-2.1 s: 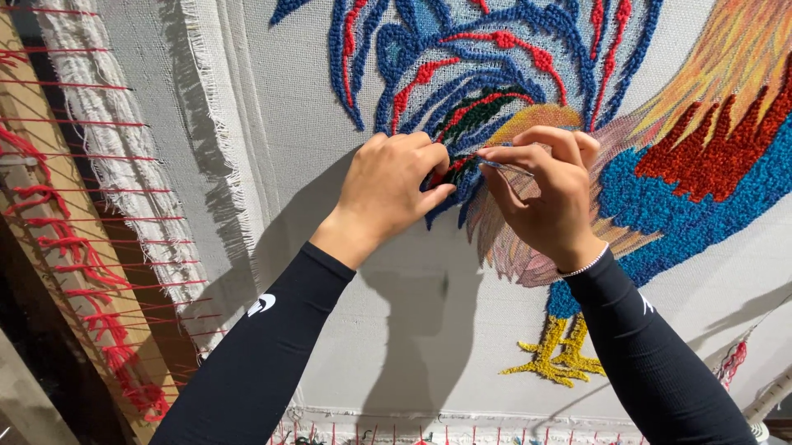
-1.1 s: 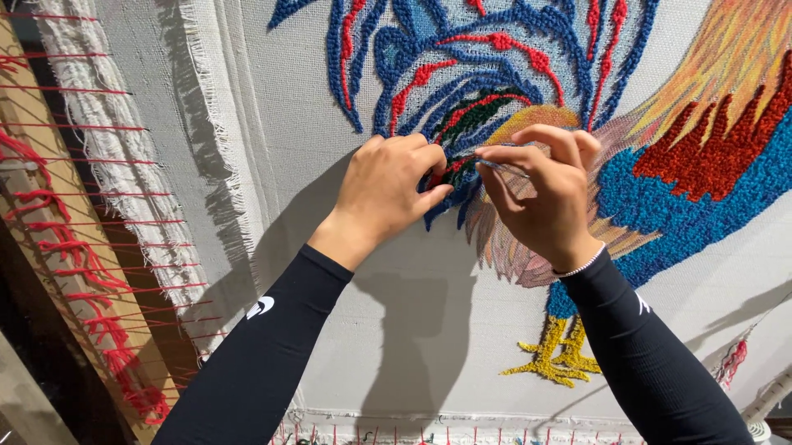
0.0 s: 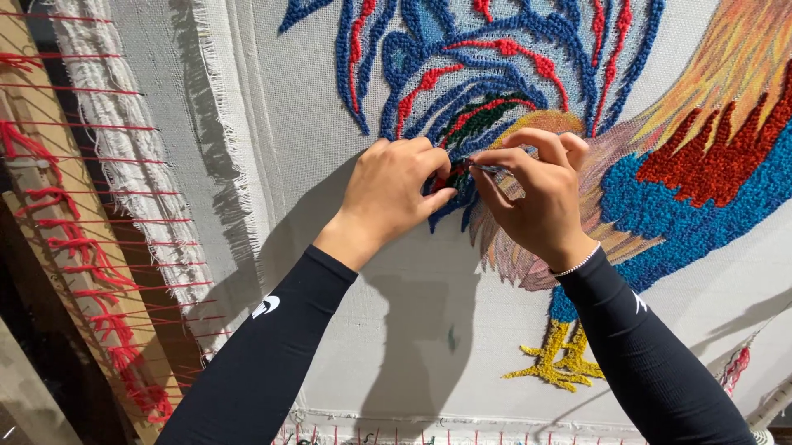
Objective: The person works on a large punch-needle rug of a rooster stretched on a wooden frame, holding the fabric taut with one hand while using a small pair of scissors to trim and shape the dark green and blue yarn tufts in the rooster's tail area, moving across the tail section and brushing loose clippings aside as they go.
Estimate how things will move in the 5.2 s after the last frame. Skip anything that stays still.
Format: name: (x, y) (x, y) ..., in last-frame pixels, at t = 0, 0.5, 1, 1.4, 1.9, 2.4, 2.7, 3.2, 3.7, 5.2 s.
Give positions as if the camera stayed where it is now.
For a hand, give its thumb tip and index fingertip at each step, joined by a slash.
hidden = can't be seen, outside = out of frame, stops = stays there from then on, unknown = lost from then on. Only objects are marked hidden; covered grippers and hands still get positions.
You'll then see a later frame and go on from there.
small metal scissors: (494, 169) (503, 171) (505, 170) (494, 178) (498, 181) (493, 173) (504, 175) (499, 184) stops
left hand: (453, 194)/(438, 180) (454, 194)/(438, 183) (454, 194)/(438, 181) (454, 195)/(439, 180) (455, 190)/(437, 176) (452, 186)/(444, 155) (453, 188)/(448, 150) (451, 188)/(444, 142) stops

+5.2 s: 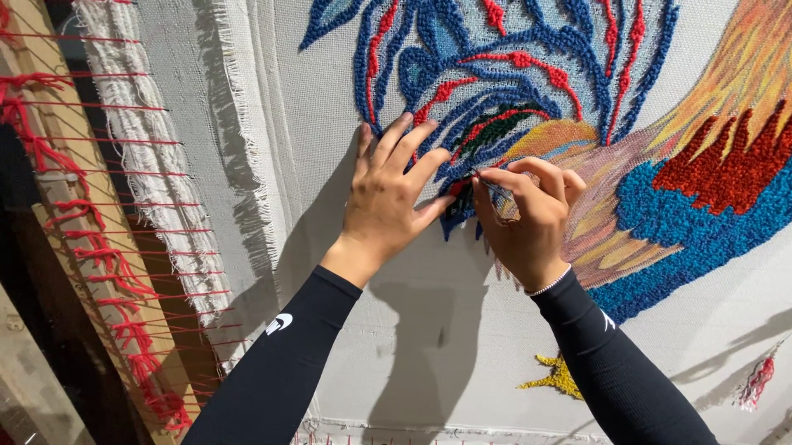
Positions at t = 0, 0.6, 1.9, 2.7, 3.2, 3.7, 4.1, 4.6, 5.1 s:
small metal scissors: (497, 194) (507, 191) (505, 194) (498, 199) (502, 191) (501, 189) (521, 186) (496, 197) (503, 189)
right hand: (475, 185)/(484, 173) (487, 185)/(494, 172) (478, 189)/(483, 180) (477, 191)/(483, 181) (477, 191)/(484, 180) (479, 188)/(487, 175) (493, 178)/(499, 170) (475, 189)/(480, 178) (482, 187)/(486, 175)

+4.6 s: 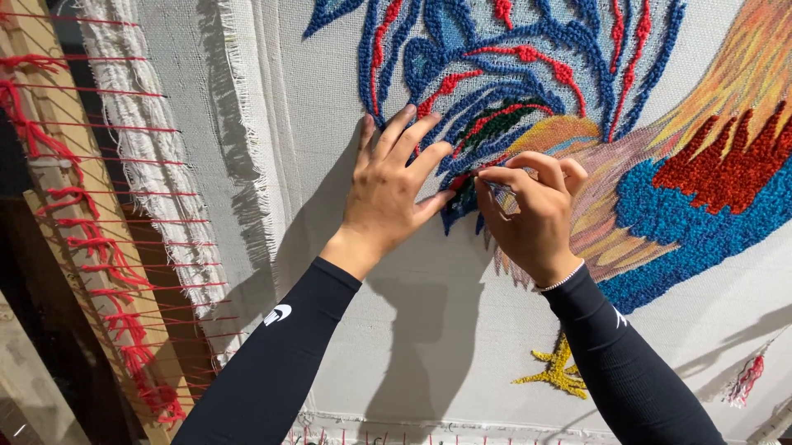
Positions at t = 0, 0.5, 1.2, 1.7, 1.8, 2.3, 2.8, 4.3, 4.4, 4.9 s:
small metal scissors: (500, 193) (508, 186) (499, 202) (506, 191) (504, 196) (520, 191) (497, 192) (502, 186) stops
left hand: (449, 195)/(449, 147) (447, 195)/(447, 147) (467, 210)/(463, 180) (459, 215)/(445, 207) (459, 216)/(444, 207) (453, 216)/(438, 207) stops
right hand: (479, 185)/(485, 174) (486, 183)/(491, 170) (486, 207)/(489, 192) (490, 194)/(494, 177) (483, 193)/(485, 176) (488, 180)/(490, 171) (476, 187)/(477, 177) (481, 187)/(480, 173) (480, 188)/(480, 174) (488, 180)/(489, 167)

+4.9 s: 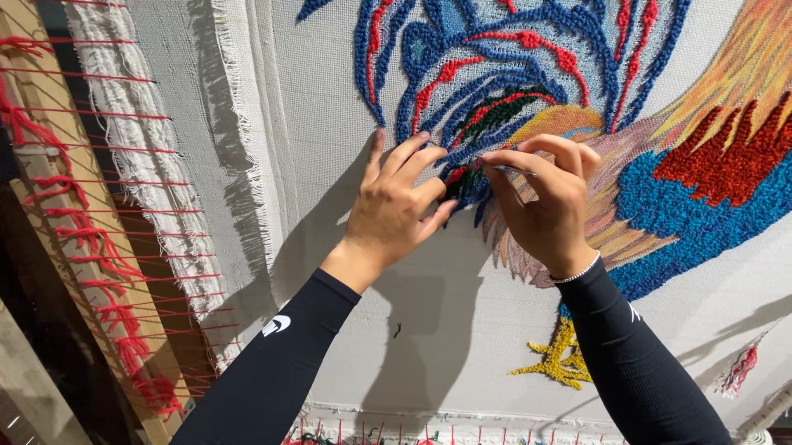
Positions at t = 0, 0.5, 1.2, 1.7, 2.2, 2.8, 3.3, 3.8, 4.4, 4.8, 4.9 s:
small metal scissors: (507, 171) (519, 167) (514, 169) (523, 171) (503, 173) (502, 175) (516, 169) (500, 180) (494, 179) (490, 188) (506, 187)
right hand: (490, 169)/(492, 155) (492, 167)/(494, 156) (491, 169)/(493, 155) (494, 166)/(496, 155) (483, 176)/(484, 162) (484, 177)/(484, 162) (491, 167)/(494, 154) (480, 175)/(480, 162) (475, 177)/(477, 162) (471, 180)/(468, 171) (482, 176)/(482, 169)

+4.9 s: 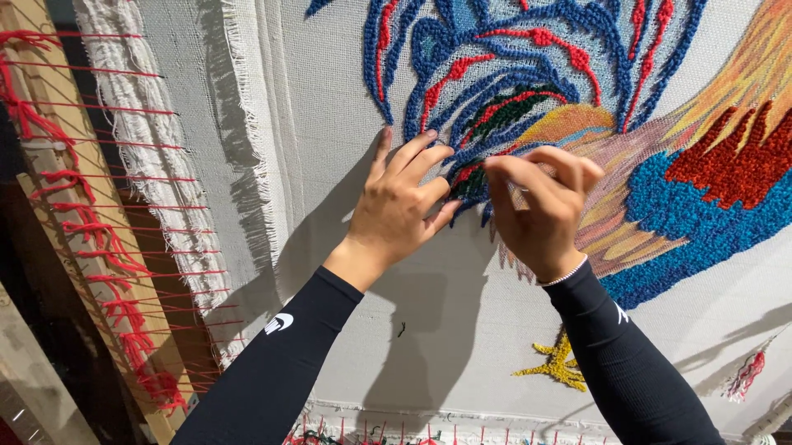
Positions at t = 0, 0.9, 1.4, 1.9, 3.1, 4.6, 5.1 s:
small metal scissors: (514, 187) (499, 182) (495, 190) (498, 189) (488, 192) (496, 196) (492, 198)
left hand: (454, 206)/(441, 194) (443, 207)/(444, 196) (455, 209)/(452, 172) (459, 220)/(435, 213) stops
right hand: (489, 176)/(490, 168) (477, 179)/(478, 165) (476, 193)/(475, 182) (476, 179)/(477, 167) (468, 179)/(468, 172) (473, 187)/(474, 174) (469, 186)/(470, 176)

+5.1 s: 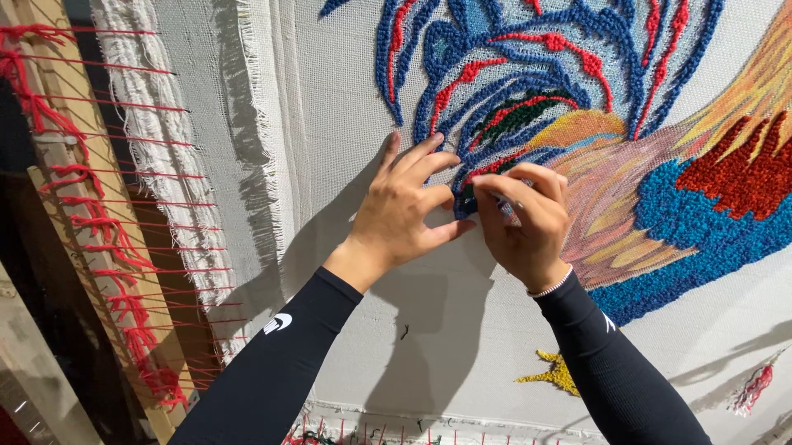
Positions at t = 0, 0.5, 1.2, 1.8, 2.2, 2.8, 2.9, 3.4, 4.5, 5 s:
left hand: (466, 226)/(441, 214) (465, 224)/(444, 214) (463, 225)/(445, 211) (465, 228)/(440, 215) (464, 227)/(442, 213) (465, 227)/(443, 212) (467, 227)/(443, 212) (467, 223)/(452, 175) (454, 225)/(426, 223) (453, 227)/(427, 220)
right hand: (479, 188)/(480, 178) (481, 183)/(484, 171) (480, 184)/(483, 172) (495, 185)/(497, 176) (480, 186)/(484, 175) (476, 191)/(481, 177) (475, 189)/(479, 177) (489, 199)/(492, 192) (482, 191)/(483, 180) (480, 189)/(479, 181)

